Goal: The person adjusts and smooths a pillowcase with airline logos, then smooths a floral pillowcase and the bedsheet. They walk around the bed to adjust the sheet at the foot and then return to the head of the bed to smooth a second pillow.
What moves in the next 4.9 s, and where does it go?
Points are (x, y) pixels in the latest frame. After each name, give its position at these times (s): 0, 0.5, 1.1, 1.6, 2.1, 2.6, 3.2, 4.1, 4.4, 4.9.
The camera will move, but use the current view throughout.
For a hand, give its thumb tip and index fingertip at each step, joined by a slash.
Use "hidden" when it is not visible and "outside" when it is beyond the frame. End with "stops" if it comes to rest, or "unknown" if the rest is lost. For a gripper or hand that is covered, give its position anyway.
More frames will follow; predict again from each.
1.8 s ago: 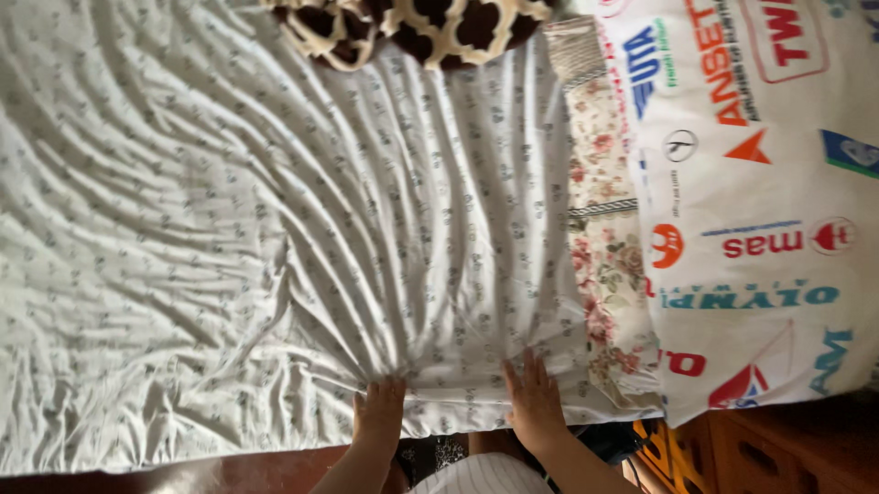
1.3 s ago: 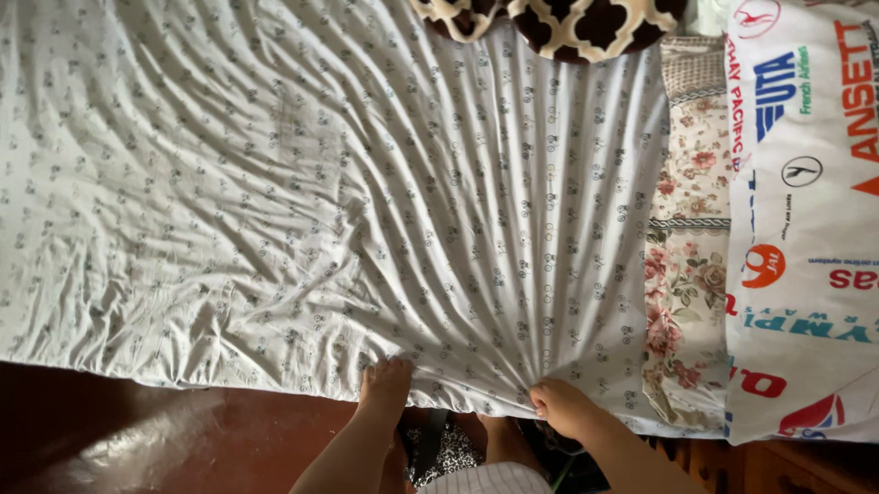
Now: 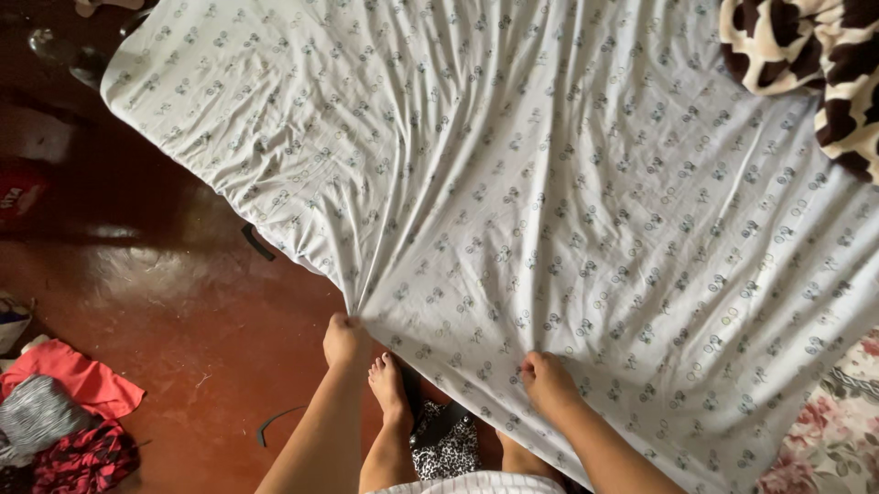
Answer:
white patterned bedsheet: (515, 172) (501, 162) outside stops
left hand: (356, 318)/(355, 323) (322, 265)/(325, 280) (282, 271)/(245, 264) (228, 243)/(192, 225) (124, 141)/(82, 108) (13, 6)/outside outside outside outside outside
right hand: (522, 371)/(525, 368) (514, 355)/(520, 354) (503, 333)/(506, 331) (395, 227)/(407, 224) (327, 114)/(349, 131) outside/(268, 29) outside outside outside outside

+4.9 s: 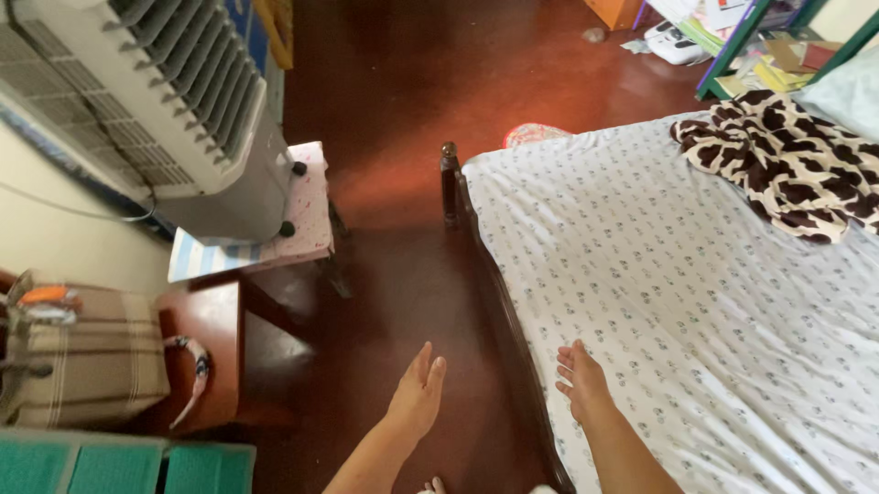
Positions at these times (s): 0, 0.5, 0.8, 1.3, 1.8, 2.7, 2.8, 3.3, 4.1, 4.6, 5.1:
left hand: (441, 359)/(426, 346) (454, 225)/(447, 223) (459, 173)/(451, 176) (450, 115)/(446, 123) (459, 74)/(458, 81) (506, 46)/(509, 54) (511, 45)/(514, 54) (564, 28)/(566, 40) (687, 28)/(686, 43) (750, 40)/(749, 54) (810, 68)/(817, 74)
right hand: (580, 345)/(561, 352) (562, 242)/(544, 251) (554, 193)/(541, 204) (542, 138)/(530, 149) (536, 103)/(526, 113) (563, 83)/(556, 93) (566, 82)/(560, 93) (600, 79)/(594, 90) (714, 90)/(704, 101) (751, 101)/(736, 118) (797, 124)/(778, 143)

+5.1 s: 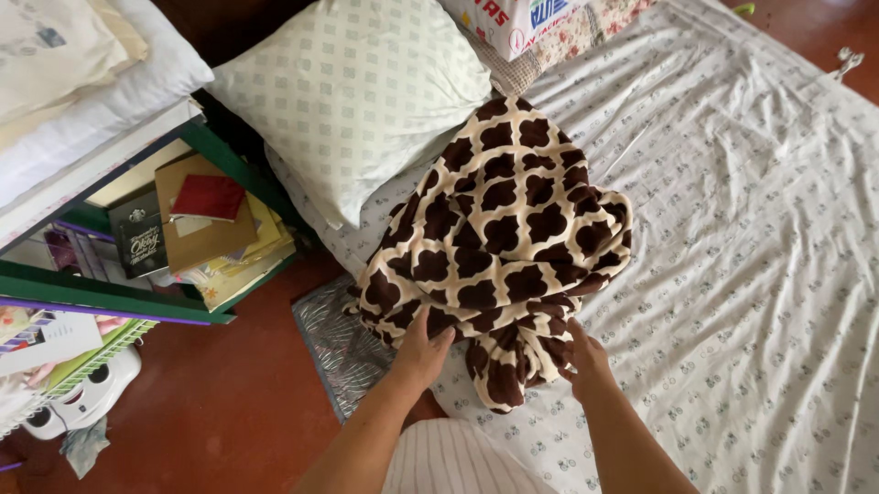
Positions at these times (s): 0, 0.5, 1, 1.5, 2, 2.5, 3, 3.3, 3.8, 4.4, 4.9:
brown and cream patterned blanket: (497, 247) (497, 247) (513, 225) (530, 223) (690, 305) (791, 394) (601, 238) stops
pale green diamond-patterned pillow: (357, 93) (357, 93) (357, 93) (357, 93) (357, 93) (357, 93) (357, 93) (357, 93) (357, 93) (338, 74) (370, 119)
left hand: (450, 331)/(422, 307) (446, 256)/(399, 240) (440, 246)/(395, 227) (529, 282)/(529, 269) (535, 287)/(539, 278) (555, 323)/(553, 303) (427, 293)/(423, 274) (353, 258)/(345, 247) (318, 170)/(296, 187) (312, 129)/(314, 153) (377, 203)/(380, 217)
right hand: (571, 323)/(572, 334) (563, 265)/(580, 287) (551, 266)/(576, 279) (523, 255)/(543, 263) (835, 320)/(844, 319) (783, 361)/(792, 359) (568, 310)/(575, 313) (497, 276)/(503, 279) (458, 238)/(464, 243) (443, 187)/(448, 195) (432, 132)/(416, 150)

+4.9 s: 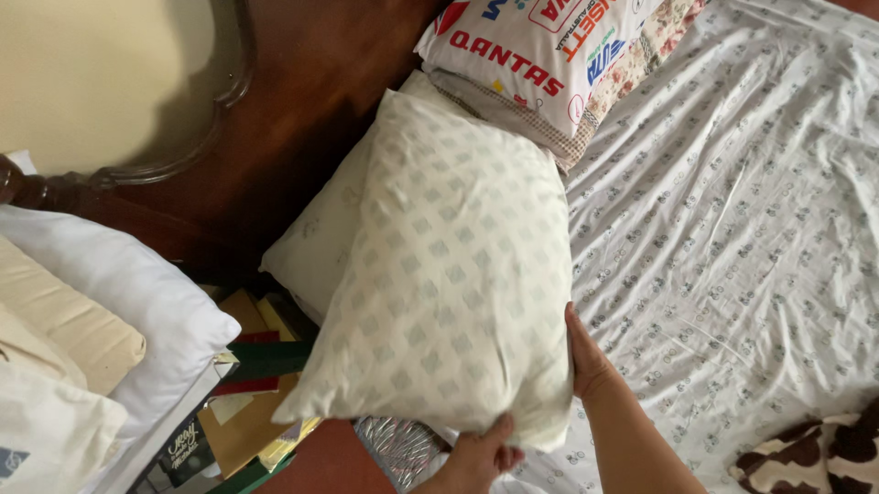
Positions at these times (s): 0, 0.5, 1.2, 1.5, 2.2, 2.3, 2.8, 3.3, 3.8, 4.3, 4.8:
pale green diamond-patterned pillow: (446, 274) (455, 274) (583, 308) (608, 309) (631, 290) (631, 290) (631, 290) (631, 290) (577, 322) (596, 318) (627, 322)
left hand: (507, 417)/(512, 430) (396, 290)/(385, 282) (500, 285)/(473, 278) (611, 372)/(596, 314) (607, 354)/(587, 310) (609, 349)/(588, 305) (636, 301)/(646, 273) (595, 260)/(591, 228) (445, 356)/(441, 366) (436, 354)/(433, 361) (568, 373)/(558, 325)
right hand: (567, 300)/(530, 308) (538, 309)/(526, 317) (681, 358)/(659, 360) (670, 362)/(684, 364) (670, 266)/(690, 246) (709, 258)/(718, 253) (622, 329)/(638, 304) (644, 338)/(671, 332) (623, 446)/(611, 446) (667, 471)/(658, 478) (619, 361)/(638, 341)

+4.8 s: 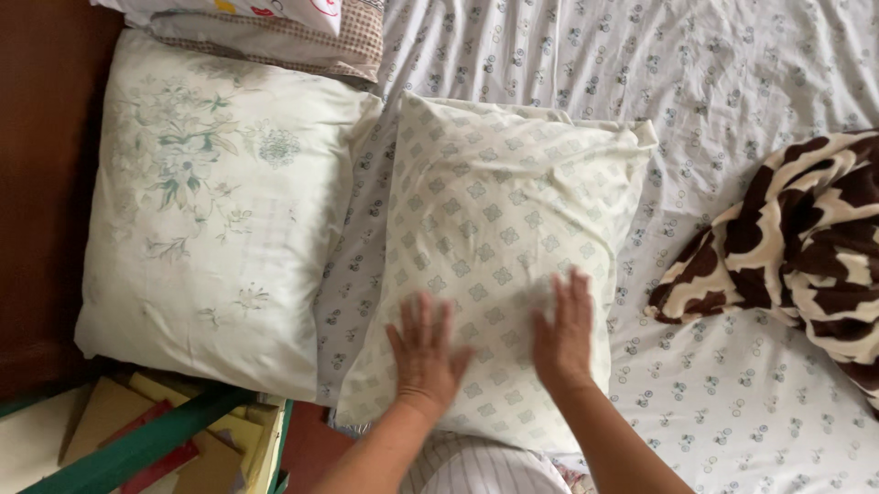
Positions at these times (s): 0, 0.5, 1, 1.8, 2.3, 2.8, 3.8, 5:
pale green floral pillow: (222, 217) (222, 217) (245, 220) (355, 291) (339, 308) (344, 311) (480, 338) (480, 338)
left hand: (478, 348)/(447, 295) (413, 342)/(370, 317) (264, 346)/(284, 370) (381, 417)/(405, 411) (335, 395)/(346, 382) (248, 291)/(262, 307) (498, 444)/(469, 367) (479, 441)/(461, 364)
right hand: (539, 307)/(557, 273) (496, 295)/(509, 256) (503, 299)/(516, 260) (242, 410)/(220, 347) (392, 277)/(446, 230) (415, 265)/(430, 260) (416, 353)/(399, 302) (522, 357)/(554, 316)

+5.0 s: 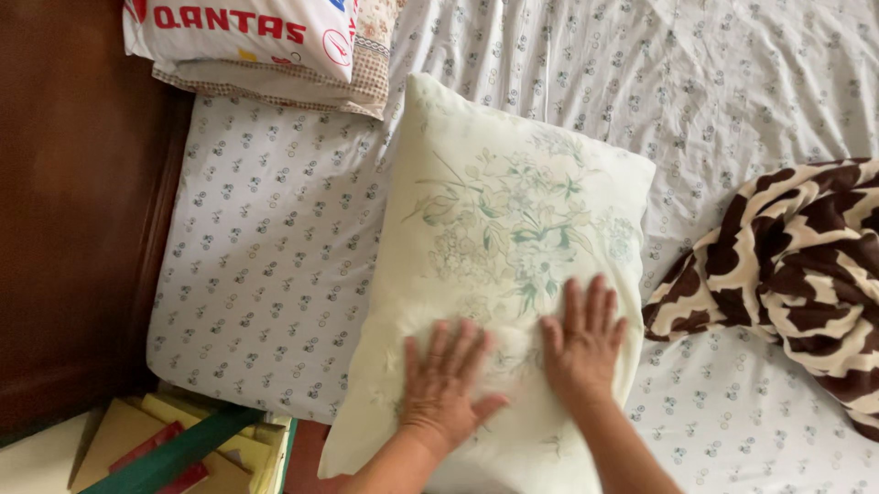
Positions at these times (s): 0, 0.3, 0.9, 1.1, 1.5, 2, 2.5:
pale green floral pillow: (501, 288) (500, 290) (493, 289) (498, 289) (510, 308) (317, 270) (255, 229)
left hand: (507, 397)/(485, 328) (410, 348)/(363, 316) (443, 339)/(406, 295) (388, 296)/(343, 275) (382, 287)/(375, 296) (181, 249)/(197, 257) (137, 220)/(114, 219)
right hand: (542, 316)/(570, 274) (611, 308)/(637, 293) (556, 320)/(589, 279) (600, 308)/(620, 312) (628, 328)/(613, 334) (421, 265)/(428, 270) (355, 235)/(393, 227)

